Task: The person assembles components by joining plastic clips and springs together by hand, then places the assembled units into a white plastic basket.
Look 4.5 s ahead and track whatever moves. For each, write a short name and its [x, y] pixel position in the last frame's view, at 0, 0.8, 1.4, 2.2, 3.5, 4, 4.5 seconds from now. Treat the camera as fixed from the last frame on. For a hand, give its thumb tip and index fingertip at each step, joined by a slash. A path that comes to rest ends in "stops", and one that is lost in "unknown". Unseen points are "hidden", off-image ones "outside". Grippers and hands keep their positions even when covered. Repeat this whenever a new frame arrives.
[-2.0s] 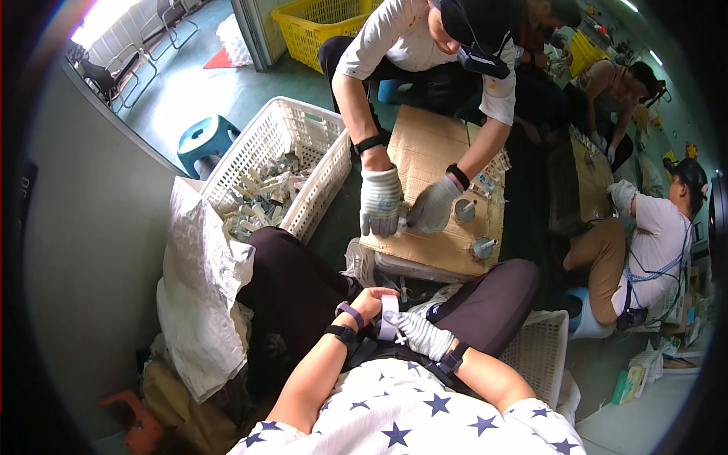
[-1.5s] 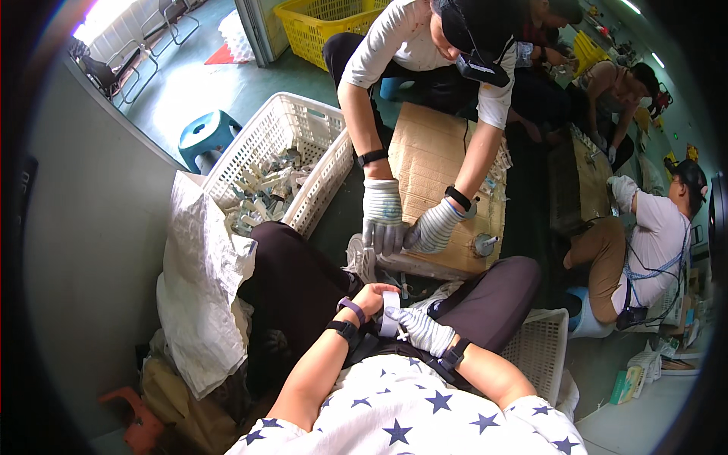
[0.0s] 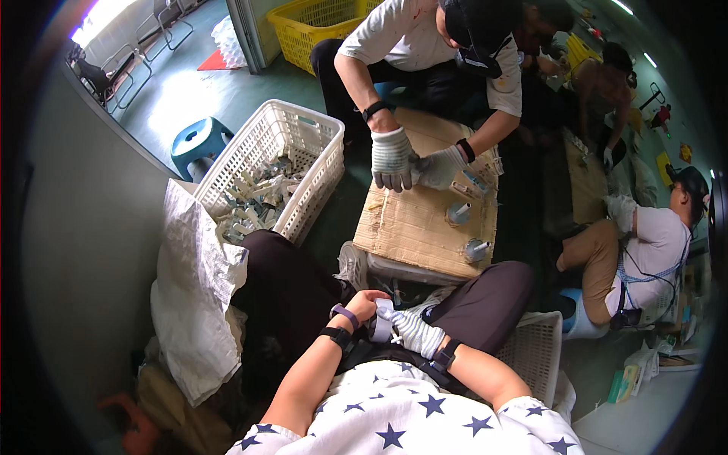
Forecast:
thin white plastic stick tool: [395, 336] [395, 336] [396, 335] [410, 323] [399, 253] [388, 268] [379, 266]
right hand: [385, 310]/[378, 316] [384, 311]/[377, 318] [384, 309]/[377, 316] [409, 299]/[404, 302] [400, 271]/[395, 268] [395, 283]/[389, 280] [382, 277]/[380, 275]

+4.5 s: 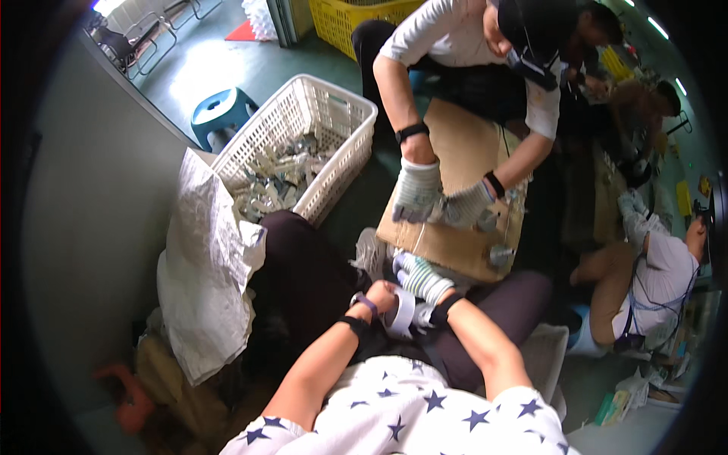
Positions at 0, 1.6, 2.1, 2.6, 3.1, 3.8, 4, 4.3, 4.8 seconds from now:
roll of white tape: [402, 312] [401, 314] [400, 310] [416, 285] [408, 267] [416, 254] [421, 253] [430, 245] [450, 259]
thin white plastic stick tool: [399, 259] [423, 264] [467, 231] stops
left hand: [397, 299]/[400, 298] [397, 304]/[400, 301] [404, 296]/[410, 289] [401, 279]/[412, 262] [408, 243]/[412, 238] [424, 232]/[429, 225] [427, 231]/[428, 209] [423, 215]/[403, 189] [441, 133]/[400, 107]
right hand: [401, 272]/[400, 269] [426, 274]/[424, 273] [465, 256]/[461, 249] [429, 278]/[420, 270] [413, 279]/[401, 271] [423, 261]/[412, 261] [421, 272]/[409, 264] [429, 265]/[412, 259] [443, 296]/[434, 268]

